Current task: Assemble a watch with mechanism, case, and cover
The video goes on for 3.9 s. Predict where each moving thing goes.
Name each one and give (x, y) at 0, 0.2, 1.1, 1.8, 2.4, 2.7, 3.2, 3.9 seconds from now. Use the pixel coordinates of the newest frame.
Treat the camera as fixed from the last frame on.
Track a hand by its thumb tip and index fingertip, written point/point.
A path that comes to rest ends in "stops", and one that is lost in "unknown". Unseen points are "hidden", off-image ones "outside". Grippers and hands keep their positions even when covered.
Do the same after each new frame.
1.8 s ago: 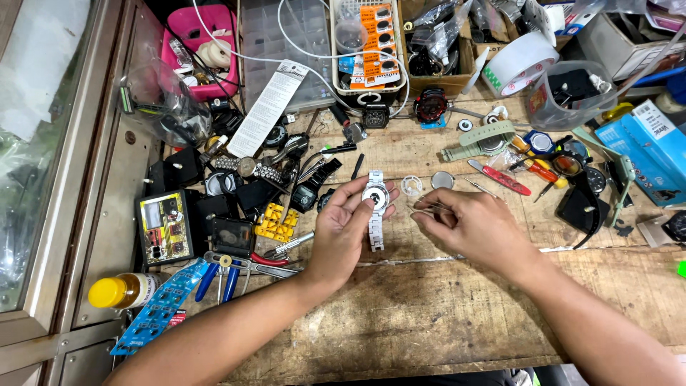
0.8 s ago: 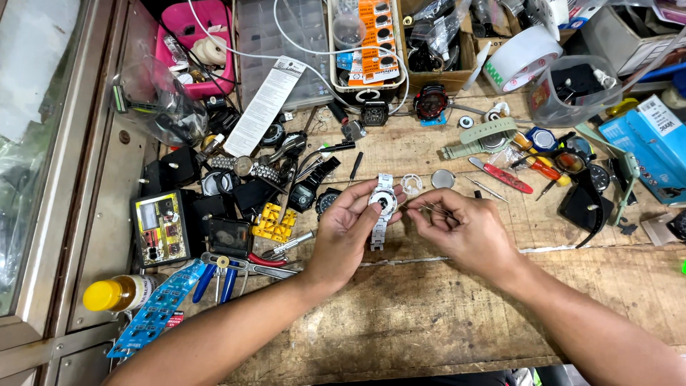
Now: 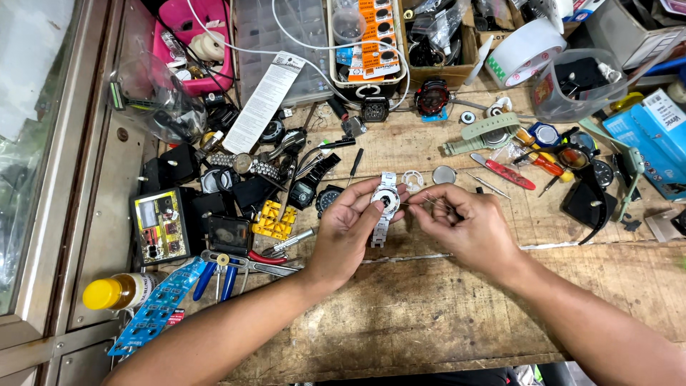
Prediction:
metal tweezers: (445, 209) (444, 208) (442, 206) (445, 199) (433, 190) (432, 196) (436, 198) (438, 211)
right hand: (417, 215)/(415, 206) (413, 214)/(413, 207) (412, 212)/(411, 205) (406, 205)/(406, 200) (421, 195)/(418, 184) (416, 198)/(416, 192) (423, 200)/(421, 198) (404, 219)/(403, 209)

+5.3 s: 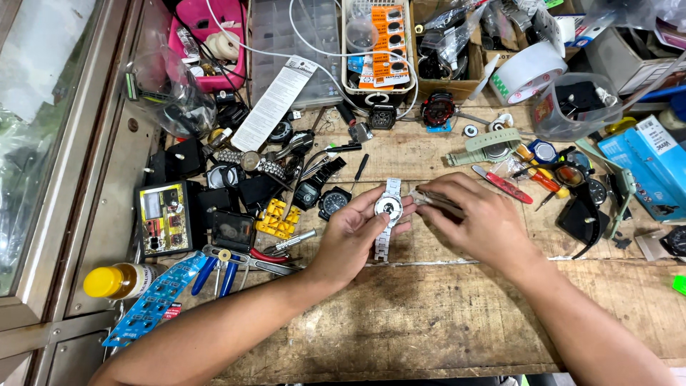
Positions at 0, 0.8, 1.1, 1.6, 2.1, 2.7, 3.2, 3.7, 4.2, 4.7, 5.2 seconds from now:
white plastic movement spacer ring: (418, 196) (422, 194) (417, 197) (396, 209) (396, 208) (401, 209) stops
metal tweezers: (441, 205) (447, 204) (446, 208) (425, 219) (428, 217) (434, 215) stops
left hand: (391, 220)/(398, 189) (392, 219)/(399, 191) (384, 217)/(392, 192) (376, 221)/(388, 195) (387, 221)/(394, 194) (394, 230)/(400, 198) (394, 232)/(400, 199) (396, 232)/(401, 198) (397, 230)/(401, 200) stops
right hand: (424, 208)/(424, 192) (421, 207)/(424, 189) (422, 205)/(425, 187) (396, 222)/(396, 201) (400, 221)/(397, 201) (409, 218)/(409, 200) (409, 222)/(410, 200) (410, 218)/(410, 200) (410, 220)/(411, 201) (407, 220)/(404, 203) (411, 221)/(409, 198)

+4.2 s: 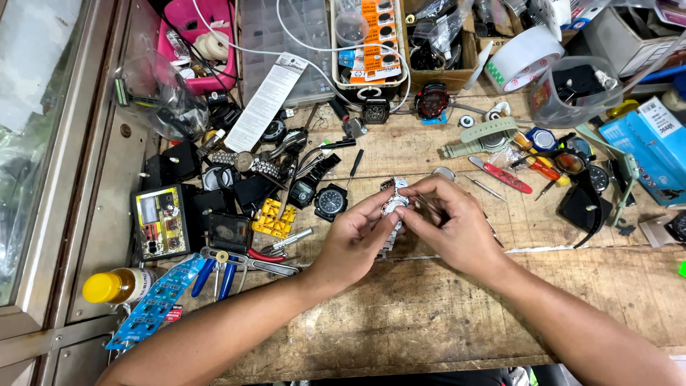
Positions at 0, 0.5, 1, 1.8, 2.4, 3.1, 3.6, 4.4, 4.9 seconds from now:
white plastic movement spacer ring: (396, 205) (395, 207) (397, 206) (398, 207) (397, 205) (398, 208) (399, 211) (410, 203) (398, 209)
right hand: (405, 214)/(405, 195) (401, 214)/(399, 197) (406, 215)/(404, 192) (405, 215)/(404, 193) (407, 214)/(408, 196) (402, 220)/(400, 201) (404, 224)/(407, 203) (413, 213)/(421, 195) (408, 221)/(411, 203)

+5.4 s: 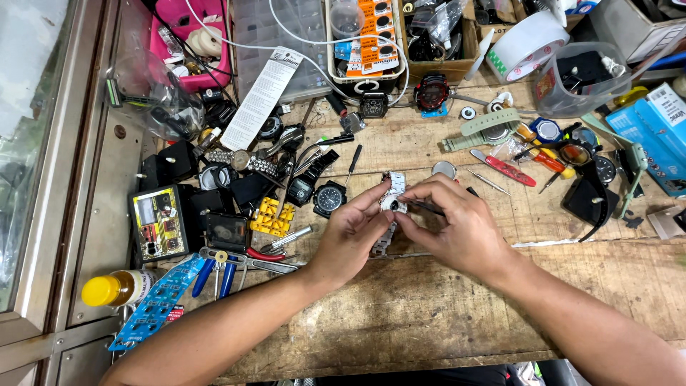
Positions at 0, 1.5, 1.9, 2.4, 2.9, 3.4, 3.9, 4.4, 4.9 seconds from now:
silver metal-band wristwatch: (391, 203) (394, 201) (394, 202) (394, 200) (394, 202) (394, 204) (394, 207) (381, 202) (375, 196)
white plastic movement spacer ring: (394, 204) (394, 204) (394, 206) (394, 203) (393, 204) (394, 205) (394, 208) (383, 202) (375, 196)
metal tweezers: (427, 206) (429, 201) (428, 201) (428, 200) (430, 202) (434, 197) (433, 198) (461, 192) (463, 171)
left hand: (389, 222)/(391, 190) (392, 227)/(392, 190) (394, 229)/(394, 184) (394, 223)/(393, 184) (388, 222)/(392, 184) (391, 219)/(397, 191) (392, 222)/(402, 198) (381, 208)/(392, 189) (370, 196)/(384, 177)
right hand: (401, 218)/(402, 200) (404, 210)/(409, 200) (404, 209)/(409, 201) (404, 208)/(407, 199) (406, 212)/(408, 201) (404, 210)/(409, 191) (408, 215)/(416, 196) (436, 194)/(436, 183) (438, 183)/(451, 162)

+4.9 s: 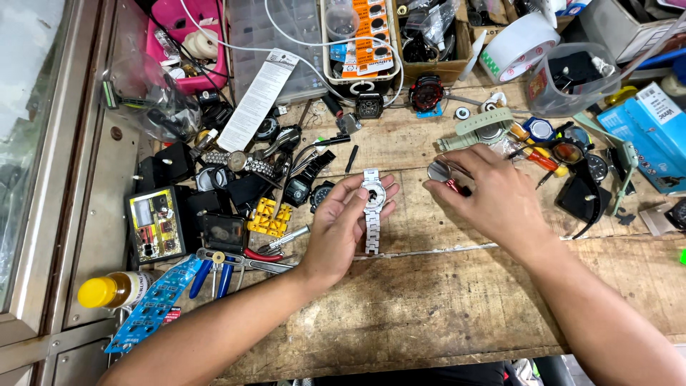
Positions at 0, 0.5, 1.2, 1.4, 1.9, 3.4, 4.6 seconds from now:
silver metal-band wristwatch: (372, 194) (373, 192) (377, 193) (377, 194) (378, 195) (386, 200) (390, 204)
round steel watch back cover: (438, 172) (432, 172) (408, 190) (402, 194) (407, 197) (386, 203) (389, 207)
metal tweezers: (458, 168) (458, 168) (447, 187) (442, 207) (435, 207) (423, 194) (430, 195)
left hand: (366, 193)/(380, 176) (363, 200)/(376, 172) (368, 207)/(380, 177) (368, 203)/(379, 173) (367, 208)/(379, 176) (378, 219)/(382, 182) (380, 205)/(393, 176)
right hand: (433, 181)/(446, 160) (439, 168)/(437, 160) (426, 189)/(424, 179) (416, 202)/(418, 195) (417, 201)/(422, 197) (400, 205)/(400, 206) (407, 210)/(402, 202)

